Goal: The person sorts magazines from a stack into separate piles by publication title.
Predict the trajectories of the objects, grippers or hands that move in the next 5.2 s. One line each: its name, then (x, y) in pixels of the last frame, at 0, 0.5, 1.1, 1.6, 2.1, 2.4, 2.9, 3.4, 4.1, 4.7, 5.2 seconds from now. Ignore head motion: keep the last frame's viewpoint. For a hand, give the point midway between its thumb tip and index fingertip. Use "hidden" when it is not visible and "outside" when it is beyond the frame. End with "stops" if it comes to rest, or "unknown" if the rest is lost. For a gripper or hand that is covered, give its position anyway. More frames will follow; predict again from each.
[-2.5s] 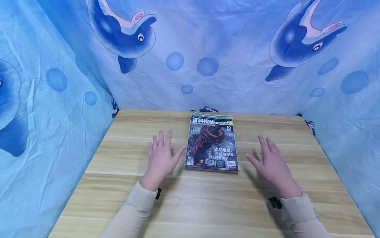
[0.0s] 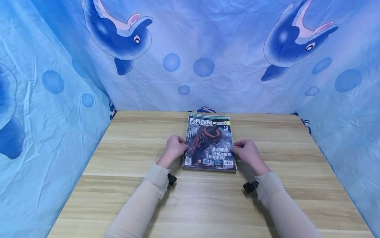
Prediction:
dark science magazine with red machine cover: (210, 142) (208, 141) (208, 141) (208, 138) (200, 136) (191, 134) (173, 132) (159, 131) (153, 132) stops
left hand: (183, 146) (184, 146) (185, 143) (184, 140) (175, 139) (165, 138) (148, 136) (134, 134) (129, 134) stops
right hand: (230, 147) (228, 148) (228, 149) (228, 148) (220, 145) (210, 142) (192, 137) (176, 134) (168, 137) stops

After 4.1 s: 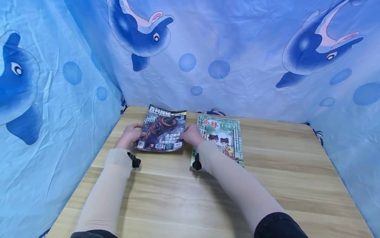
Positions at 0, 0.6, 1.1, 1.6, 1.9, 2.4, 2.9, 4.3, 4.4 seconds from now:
left hand: (139, 130) (138, 130) (137, 132) (137, 131) (144, 125) (162, 126) (177, 131) (189, 140) (189, 140)
right hand: (177, 136) (176, 138) (177, 139) (177, 137) (180, 131) (193, 129) (214, 133) (244, 144) (244, 145)

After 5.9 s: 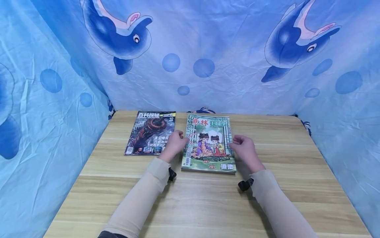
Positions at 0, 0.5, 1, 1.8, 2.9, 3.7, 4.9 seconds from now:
green magazine with two cartoon girls: (209, 143) (209, 143) (209, 142) (210, 142) (213, 138) (228, 138) (260, 138)
left hand: (181, 135) (184, 137) (184, 136) (186, 138) (188, 135) (202, 135) (235, 133)
right hand: (230, 140) (228, 140) (228, 140) (228, 141) (232, 141) (245, 143) (279, 140)

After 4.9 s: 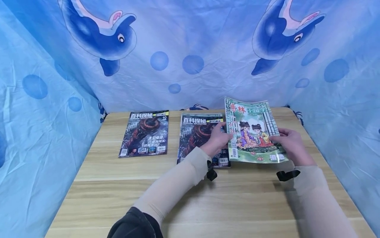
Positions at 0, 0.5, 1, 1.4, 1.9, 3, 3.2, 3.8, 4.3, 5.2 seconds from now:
green magazine with two cartoon girls: (253, 132) (263, 131) stops
left hand: (228, 129) (238, 131) (243, 132) (245, 135) (244, 137) (244, 142) (245, 143) (240, 136) (225, 127) (182, 133)
right hand: (272, 133) (281, 133) (284, 133) (283, 134) (284, 133) (284, 137) (284, 136) (279, 129) (261, 128) (243, 134)

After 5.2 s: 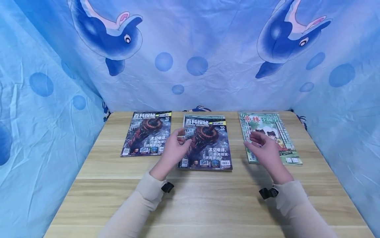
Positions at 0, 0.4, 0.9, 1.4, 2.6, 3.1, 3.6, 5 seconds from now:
dark science magazine with red machine cover: (205, 141) (205, 141) (205, 141) (205, 141) (205, 141) (206, 140) (207, 140) (200, 133)
left hand: (185, 134) (180, 138) (180, 137) (181, 136) (181, 135) (183, 135) (184, 137) (174, 133)
right hand: (246, 137) (241, 141) (234, 142) (229, 140) (225, 140) (225, 141) (225, 140) (216, 134)

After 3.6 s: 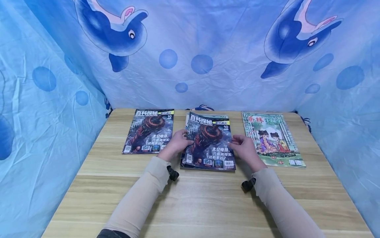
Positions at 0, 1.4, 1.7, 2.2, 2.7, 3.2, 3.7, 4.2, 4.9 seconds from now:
dark science magazine with red machine cover: (210, 140) (203, 133) (196, 131) (178, 131) (164, 132) (157, 131) (155, 129) stops
left hand: (187, 136) (177, 131) (169, 131) (152, 131) (139, 132) (133, 131) (130, 130) (130, 131) (128, 135)
right hand: (228, 140) (219, 135) (213, 133) (196, 130) (182, 130) (174, 129) (170, 129) stops

